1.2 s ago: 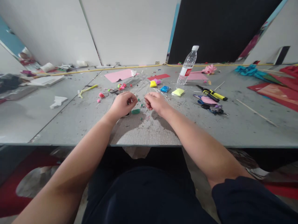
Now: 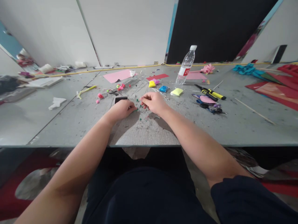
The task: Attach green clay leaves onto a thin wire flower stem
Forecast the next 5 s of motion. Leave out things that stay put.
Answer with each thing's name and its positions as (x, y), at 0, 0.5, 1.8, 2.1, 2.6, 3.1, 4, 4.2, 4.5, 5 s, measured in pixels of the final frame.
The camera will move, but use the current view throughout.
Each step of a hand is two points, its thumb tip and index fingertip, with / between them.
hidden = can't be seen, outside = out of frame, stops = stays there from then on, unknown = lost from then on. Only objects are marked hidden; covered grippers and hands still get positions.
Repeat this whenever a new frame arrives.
green clay lump: (136, 110) (134, 104) (132, 102) (131, 103) (129, 100) (130, 101) (132, 104) (133, 104) (133, 106) (135, 112)
left hand: (136, 108)/(132, 112) (135, 105)/(135, 98) (136, 104)/(133, 103) (136, 106)/(130, 103) (135, 103)/(130, 98) (134, 104)/(133, 101) (137, 105)/(138, 106) (135, 108)/(137, 105) (137, 110)/(134, 109) (139, 108)/(137, 107)

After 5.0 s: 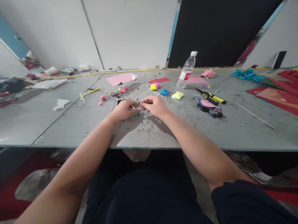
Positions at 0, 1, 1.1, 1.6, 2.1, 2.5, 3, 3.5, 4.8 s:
thin wire stem with green clay leaf: (140, 105) (138, 103) (138, 103) (138, 105) (137, 105) (138, 105) (138, 104) (142, 99) (145, 113)
left hand: (140, 111)/(139, 109) (139, 106)/(134, 109) (139, 106)/(134, 109) (139, 108)/(135, 110) (138, 107)/(134, 110) (139, 108)/(134, 111) (139, 107)/(132, 110) (140, 113)/(135, 114) (137, 114)/(135, 116)
right hand: (141, 104)/(141, 104) (139, 105)/(136, 106) (139, 105)/(137, 106) (138, 107)/(138, 108) (136, 107)/(138, 106) (136, 107)/(138, 107) (138, 104)/(138, 106) (141, 99)/(144, 100) (148, 117)/(146, 117)

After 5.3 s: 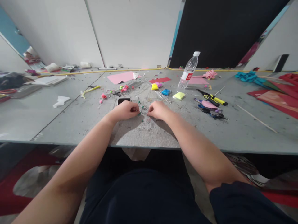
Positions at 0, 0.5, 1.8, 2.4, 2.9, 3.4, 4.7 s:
thin wire stem with green clay leaf: (146, 113) (147, 111) (140, 104) (140, 103) (141, 104) (141, 103) (137, 104)
left hand: (137, 113)/(136, 114) (137, 113)/(136, 114) (140, 110)/(136, 112) (140, 107)/(136, 110) stops
right hand: (147, 115)/(148, 116) (149, 115)/(150, 117) (140, 104)/(141, 106) (142, 104)/(142, 104) (142, 105)/(143, 106) (143, 104)/(142, 106) (138, 106)/(136, 107)

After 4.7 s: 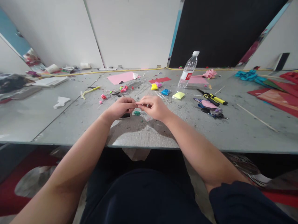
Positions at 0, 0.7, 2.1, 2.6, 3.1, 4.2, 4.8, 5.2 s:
thin wire stem with green clay leaf: (137, 104) (138, 108) (141, 100) (141, 100) (142, 98) (137, 96) stops
left hand: (138, 107)/(133, 110) (139, 111)/(132, 113) (140, 113)/(137, 112) (140, 120)/(143, 120) (142, 119)/(144, 120) (136, 99)/(134, 97) stops
right hand: (137, 106)/(135, 107) (138, 110)/(136, 110) (139, 99)/(141, 103) (139, 98)/(142, 102) (140, 96)/(141, 98) (138, 98)/(136, 99) stops

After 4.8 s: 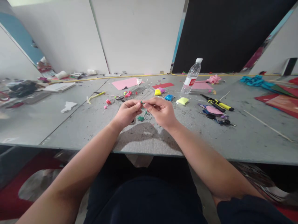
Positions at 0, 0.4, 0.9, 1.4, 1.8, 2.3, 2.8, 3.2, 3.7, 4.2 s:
right hand: (144, 104)/(141, 105) (144, 104)/(141, 104) (144, 104)/(141, 104) (144, 103)/(140, 104) (145, 103)/(140, 104) (144, 104)/(142, 104) (144, 104)/(143, 103) (142, 105)/(142, 104) (142, 104)/(143, 103) (141, 118)/(142, 117)

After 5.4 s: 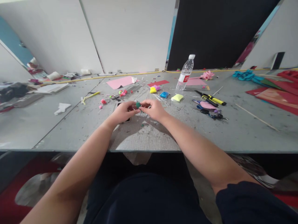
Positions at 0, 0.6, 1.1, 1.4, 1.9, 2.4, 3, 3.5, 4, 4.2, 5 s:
green clay lump: (138, 105) (137, 108) (136, 108) (136, 107) (137, 107) (135, 108) (135, 109) (136, 109) (135, 110) (135, 111) (139, 116)
right hand: (138, 109)/(138, 107) (140, 108)/(139, 110) (141, 107)/(142, 110) (147, 101)/(148, 104) (139, 107)/(139, 108) (139, 109)/(139, 111) (147, 101)/(149, 105) (139, 109)/(140, 110) (145, 103)/(147, 106) (146, 101)/(148, 106) (139, 107)/(141, 110)

